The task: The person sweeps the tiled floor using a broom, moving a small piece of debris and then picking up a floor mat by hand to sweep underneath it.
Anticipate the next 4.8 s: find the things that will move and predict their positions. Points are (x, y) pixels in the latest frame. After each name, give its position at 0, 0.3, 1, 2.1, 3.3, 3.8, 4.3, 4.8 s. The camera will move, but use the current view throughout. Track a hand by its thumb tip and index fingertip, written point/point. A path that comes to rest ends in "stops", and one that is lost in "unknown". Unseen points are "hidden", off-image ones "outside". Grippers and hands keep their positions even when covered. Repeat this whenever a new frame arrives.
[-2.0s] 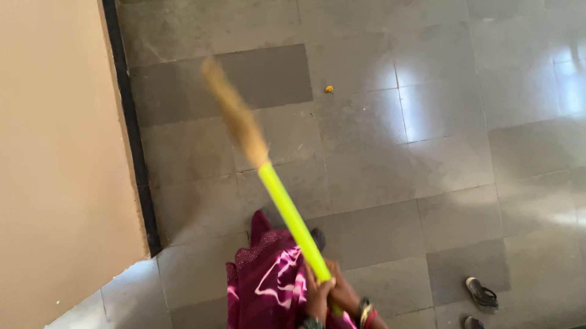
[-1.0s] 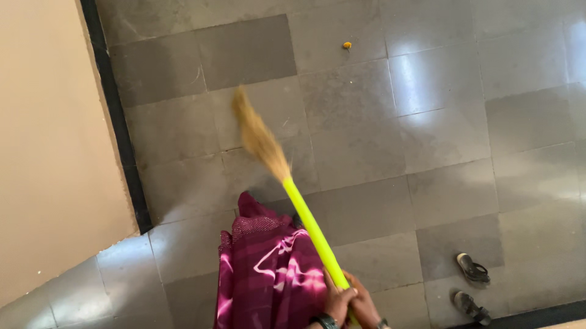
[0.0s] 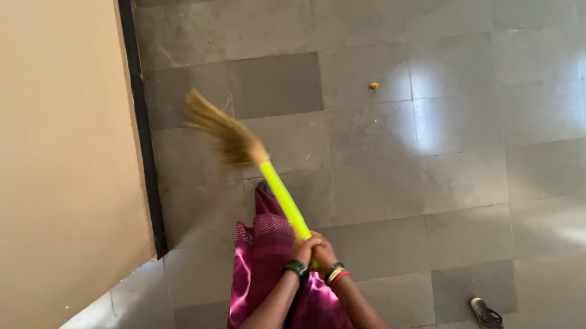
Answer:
grass broom with neon green handle: (269, 173) (317, 114) (193, 121) (200, 55) outside outside outside outside
left hand: (319, 240)/(291, 222) (342, 188)/(321, 169) (246, 165)/(230, 160) (250, 105)/(229, 102) (207, 25)/(200, 24) (131, 9)/(124, 16) outside outside
right hand: (311, 240)/(307, 232) (332, 183)/(326, 180) (246, 173)/(241, 170) (248, 113)/(239, 117) (199, 24)/(200, 29) (129, 20)/(138, 23) outside outside

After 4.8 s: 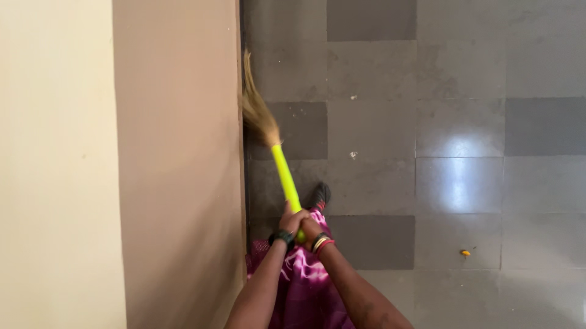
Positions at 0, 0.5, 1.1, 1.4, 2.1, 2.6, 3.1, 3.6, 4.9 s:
grass broom with neon green handle: (277, 152) (346, 92) (321, 82) (362, 28) (311, 13) outside outside outside outside
left hand: (303, 213)/(288, 199) (350, 165)/(334, 145) (340, 146)/(318, 131) (355, 98)/(340, 86) (328, 79)/(309, 68) (293, 44)/(280, 37) (355, 25)/(334, 19) outside outside
right hand: (296, 217)/(289, 216) (344, 164)/(343, 158) (334, 146)/(323, 147) (346, 99)/(342, 100) (323, 80)/(309, 81) (285, 55)/(290, 54) (350, 23)/(335, 28) outside outside

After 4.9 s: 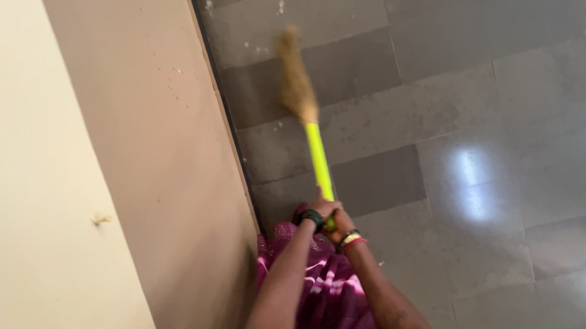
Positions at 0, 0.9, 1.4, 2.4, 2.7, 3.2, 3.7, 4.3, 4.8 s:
grass broom with neon green handle: (313, 132) (299, 79) (314, 20) outside outside outside outside outside outside
left hand: (339, 206)/(315, 183) (342, 147)/(311, 136) (344, 121)/(322, 107) (276, 15)/(260, 19) (282, 20)/(262, 31) outside outside outside outside
right hand: (335, 205)/(324, 207) (335, 149)/(323, 153) (328, 120)/(331, 116) (271, 27)/(276, 26) (274, 31)/(264, 39) outside outside outside outside

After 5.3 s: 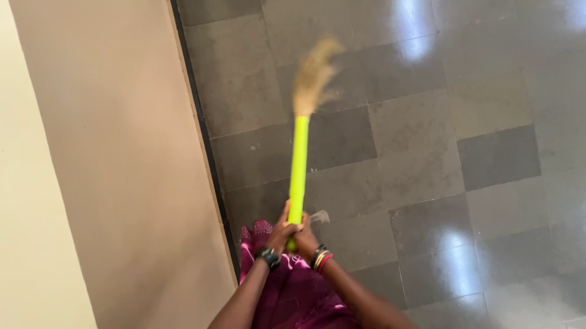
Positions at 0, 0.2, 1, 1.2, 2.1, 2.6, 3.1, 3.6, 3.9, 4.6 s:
grass broom with neon green handle: (300, 137) (236, 142) (294, 104) (226, 117) (223, 32) (269, 2) outside outside outside outside
left hand: (300, 227)/(288, 201) (280, 212)/(258, 199) (305, 196)/(293, 173) (278, 179)/(259, 168) (266, 109)/(247, 108) (280, 63)/(268, 59) (218, 37)/(204, 44) outside outside outside
right hand: (290, 221)/(297, 212) (271, 211)/(270, 207) (297, 192)/(304, 180) (269, 179)/(269, 172) (255, 111)/(258, 107) (275, 63)/(264, 70) (214, 41)/(211, 51) outside/(247, 9) outside outside

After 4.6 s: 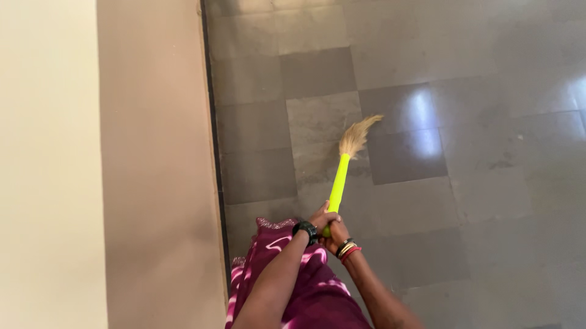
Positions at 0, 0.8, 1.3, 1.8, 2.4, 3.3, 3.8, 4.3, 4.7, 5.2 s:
grass broom with neon green handle: (343, 164) (288, 116) (226, 77) (285, 67) (216, 50) outside outside outside outside outside
left hand: (338, 217)/(332, 204) (309, 166)/(294, 157) (264, 127)/(253, 126) (291, 113)/(281, 108) (249, 81)/(240, 85) (250, 25)/(242, 37) outside outside outside outside
right hand: (331, 213)/(322, 215) (302, 167)/(290, 171) (255, 128)/(256, 129) (286, 111)/(275, 117) (245, 88)/(240, 93) (245, 33)/(239, 41) outside outside outside outside

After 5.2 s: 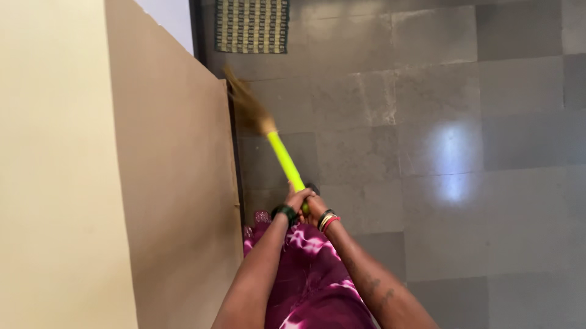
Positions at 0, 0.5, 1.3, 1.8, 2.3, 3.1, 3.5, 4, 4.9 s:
grass broom with neon green handle: (275, 141) (328, 114) (337, 37) outside outside outside outside outside outside
left hand: (309, 195)/(286, 184) (322, 190)/(313, 169) (317, 100)/(315, 90) (322, 48)/(307, 42) outside outside outside outside outside
right hand: (306, 194)/(297, 204) (313, 185)/(310, 186) (307, 100)/(303, 104) (318, 56)/(308, 58) outside outside outside outside outside

